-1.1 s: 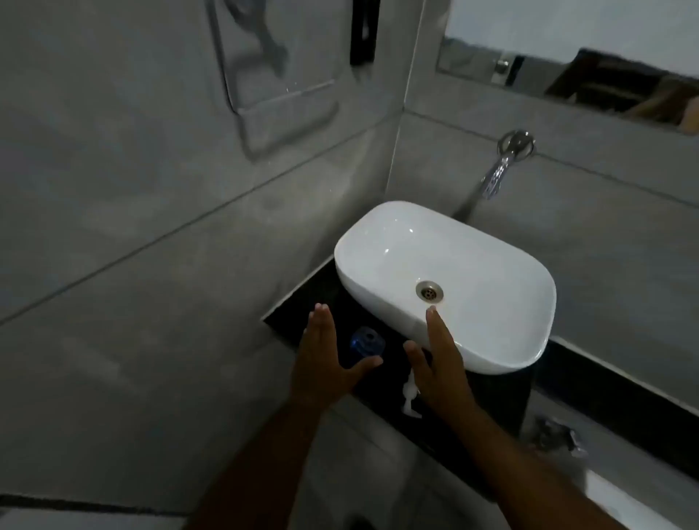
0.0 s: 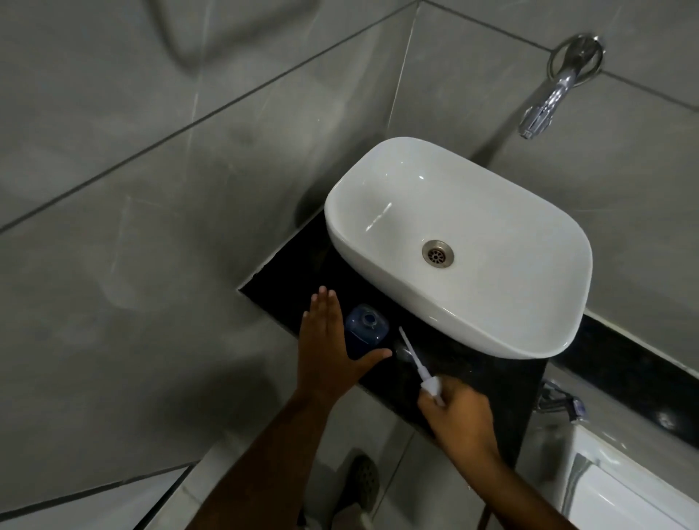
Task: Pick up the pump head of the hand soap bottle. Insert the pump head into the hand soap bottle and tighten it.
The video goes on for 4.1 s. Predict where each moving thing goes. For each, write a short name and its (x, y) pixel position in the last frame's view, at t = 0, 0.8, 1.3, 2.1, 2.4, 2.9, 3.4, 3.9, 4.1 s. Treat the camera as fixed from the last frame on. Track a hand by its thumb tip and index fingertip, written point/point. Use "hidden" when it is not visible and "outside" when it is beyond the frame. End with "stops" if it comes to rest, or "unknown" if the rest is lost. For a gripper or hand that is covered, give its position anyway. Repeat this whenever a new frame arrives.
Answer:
white soap pump head: (429, 382) (420, 325) (367, 319) (370, 315) stops
right hand: (423, 392)/(426, 392) (414, 331)/(419, 328) (364, 325)/(375, 324) (372, 318)/(375, 316) (369, 322)/(359, 305) (367, 321)/(374, 318) (357, 316)/(373, 309) (370, 322)/(371, 317) (362, 326)/(371, 310)

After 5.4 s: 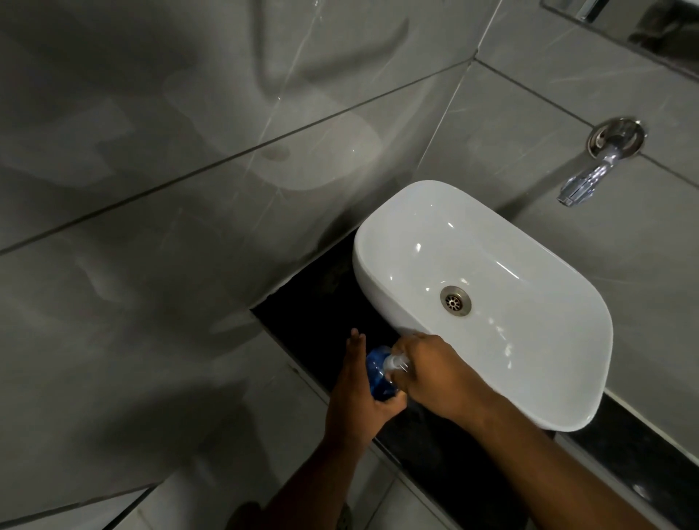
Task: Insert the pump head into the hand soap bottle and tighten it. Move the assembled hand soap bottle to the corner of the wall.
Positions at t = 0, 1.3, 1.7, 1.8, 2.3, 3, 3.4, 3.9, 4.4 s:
white soap pump head: (396, 363) (397, 364) (397, 368) (397, 369) (401, 365) (399, 361) (395, 360) (317, 280) (296, 271)
blue hand soap bottle: (379, 373) (384, 372) (387, 373) (387, 374) (388, 371) (384, 378) (384, 373) (312, 299) (289, 296)
left hand: (409, 398)/(359, 334) (406, 392)/(373, 330) (412, 388)/(376, 330) (412, 387)/(377, 332) (414, 391)/(379, 331) (401, 410)/(359, 332) (367, 375)/(373, 348) (296, 280)/(300, 276) (260, 283)/(274, 288)
right hand: (391, 367)/(390, 354) (388, 373)/(393, 360) (409, 371)/(382, 349) (409, 363)/(382, 355) (417, 372)/(386, 342) (409, 411)/(413, 356) (383, 398)/(400, 361) (309, 319)/(317, 298) (305, 291)/(325, 267)

